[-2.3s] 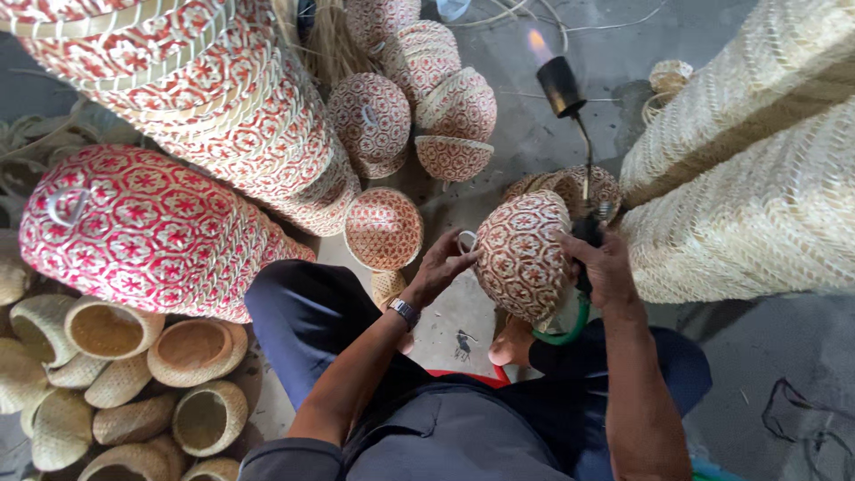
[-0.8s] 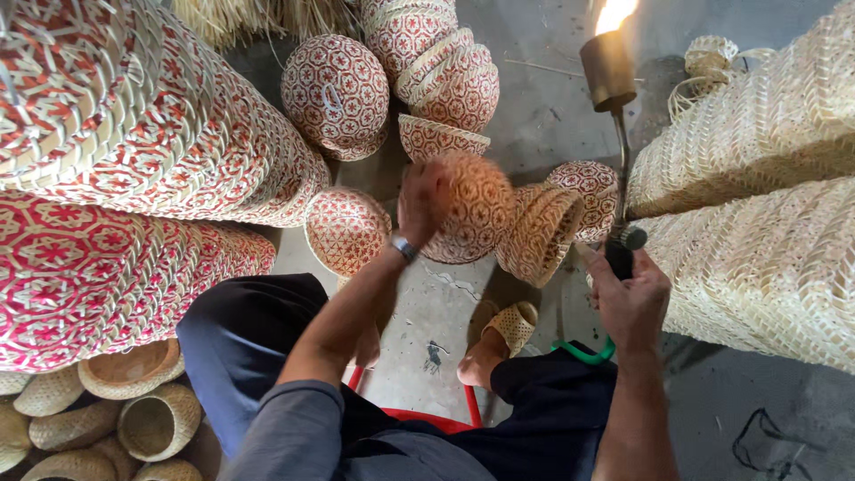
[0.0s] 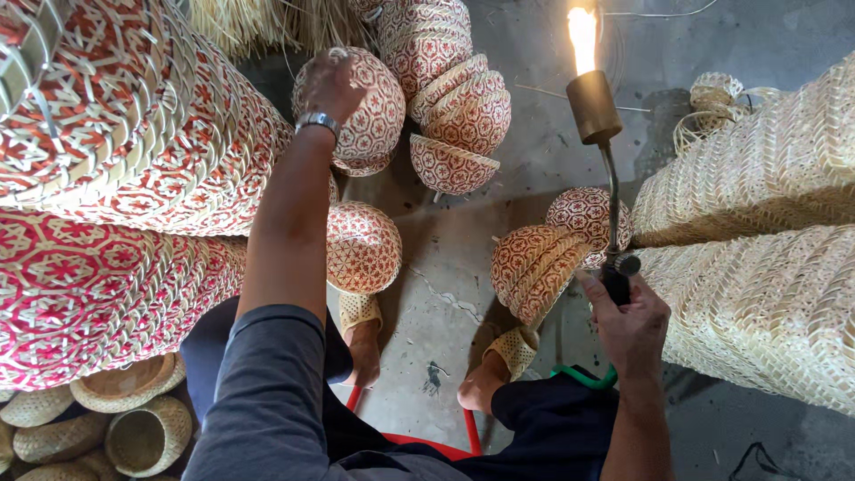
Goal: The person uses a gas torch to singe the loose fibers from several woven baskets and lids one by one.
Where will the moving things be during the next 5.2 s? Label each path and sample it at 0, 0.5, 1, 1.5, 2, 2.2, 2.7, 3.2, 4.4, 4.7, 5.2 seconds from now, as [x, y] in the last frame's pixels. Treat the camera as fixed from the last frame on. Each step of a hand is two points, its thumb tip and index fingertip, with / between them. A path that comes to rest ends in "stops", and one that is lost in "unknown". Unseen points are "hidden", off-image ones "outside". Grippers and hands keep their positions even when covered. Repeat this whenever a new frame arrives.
gas torch: [612, 184] [608, 191] [602, 213] [596, 217] [555, 241] [566, 258] [579, 307] [578, 308] [570, 315] [495, 293] [506, 297]
red-patterned woven dome lid: [353, 107] [349, 131] stops
red-patterned woven dome lid: [361, 247] [372, 256] [430, 289] [440, 283] [437, 261] [444, 228] [406, 147] [401, 134] [451, 170] [458, 164] [410, 157]
left hand: [368, 92]/[346, 59] [406, 308]/[406, 271] [394, 320]/[390, 295] [414, 302]/[405, 295] [427, 305]/[421, 294] [421, 273]/[419, 256] [378, 224]/[368, 198] [356, 212]/[349, 185] [393, 234]/[392, 216] [405, 232]/[405, 214] [385, 250]/[363, 218]
right hand: [585, 277]/[596, 291] [584, 279]/[598, 300] [583, 301]/[603, 311] [580, 299]/[595, 309] [575, 318]/[583, 308] [579, 332]/[586, 323] [593, 407]/[600, 381] [599, 401]/[603, 376] [576, 388]/[600, 376] [529, 376]/[541, 349] [527, 382]/[542, 356]

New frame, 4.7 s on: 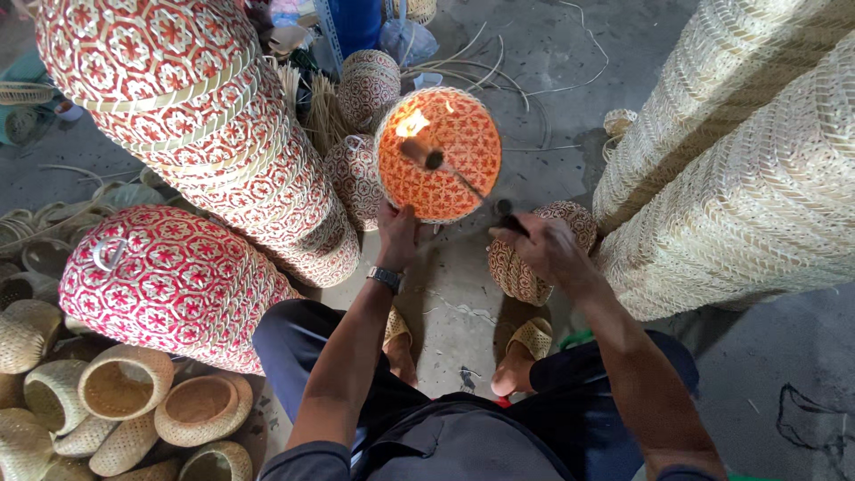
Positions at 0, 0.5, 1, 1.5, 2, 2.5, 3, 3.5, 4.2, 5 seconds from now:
gas torch: [472, 188] [480, 196] [538, 148] [513, 177] [471, 241] [499, 232] [509, 205] [515, 182] [541, 180] [516, 174]
red-patterned woven dome lid: [437, 154] [406, 149] [471, 215] [493, 271] [427, 192] [388, 156] [383, 151] [403, 165] [446, 207] [470, 249]
left hand: [410, 200]/[408, 191] [400, 209]/[382, 193] [468, 278]/[447, 251] [434, 256]/[443, 244] [398, 231]/[392, 220] [375, 210]/[366, 202] [362, 205]/[354, 192] [367, 206]/[363, 193] [394, 233]/[395, 225] [491, 305]/[483, 296]
right hand: [507, 236]/[511, 223] [508, 246]/[516, 237] [529, 222]/[549, 223] [535, 241]/[552, 238] [519, 275]/[522, 266] [536, 280]/[540, 272] [550, 252]/[550, 243] [546, 226]/[557, 223] [543, 233]/[563, 242] [521, 233]/[539, 242]

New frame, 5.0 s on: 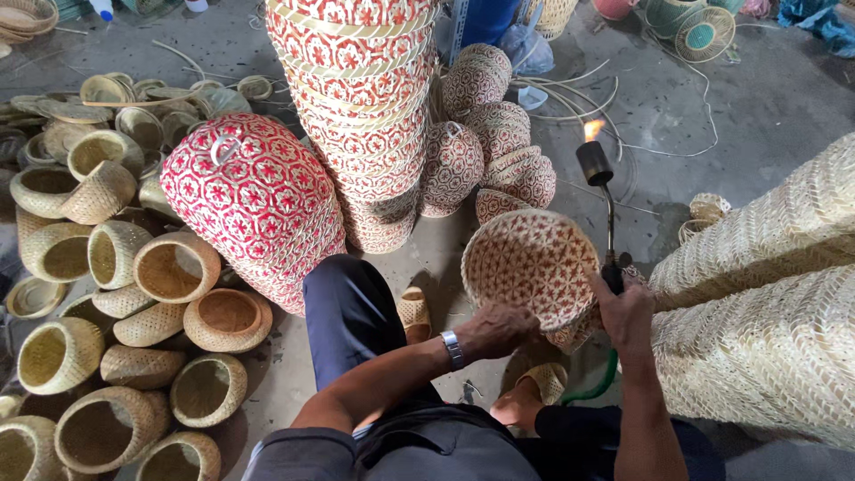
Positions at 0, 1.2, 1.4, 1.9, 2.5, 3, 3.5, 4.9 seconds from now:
gas torch: [611, 216] [650, 247] [646, 249] [620, 265] [593, 243] [609, 258] [611, 272] [587, 268]
red-patterned woven dome lid: [530, 270] [504, 179] [498, 170] [498, 148] [507, 168] [489, 159] [504, 152] [493, 181]
left hand: [534, 331]/[529, 319] [439, 156]/[446, 158] [429, 153]/[446, 144] [428, 153]/[452, 141] [466, 171]/[478, 174] [436, 162]/[451, 147] [436, 145]/[453, 136] [459, 184]/[472, 177]
right hand: [593, 275]/[604, 290] [680, 312]/[678, 341] [677, 317]/[675, 346] [650, 325]/[648, 339] [620, 306]/[614, 309] [627, 322]/[620, 329] [655, 327]/[653, 352] [632, 318]/[633, 331]

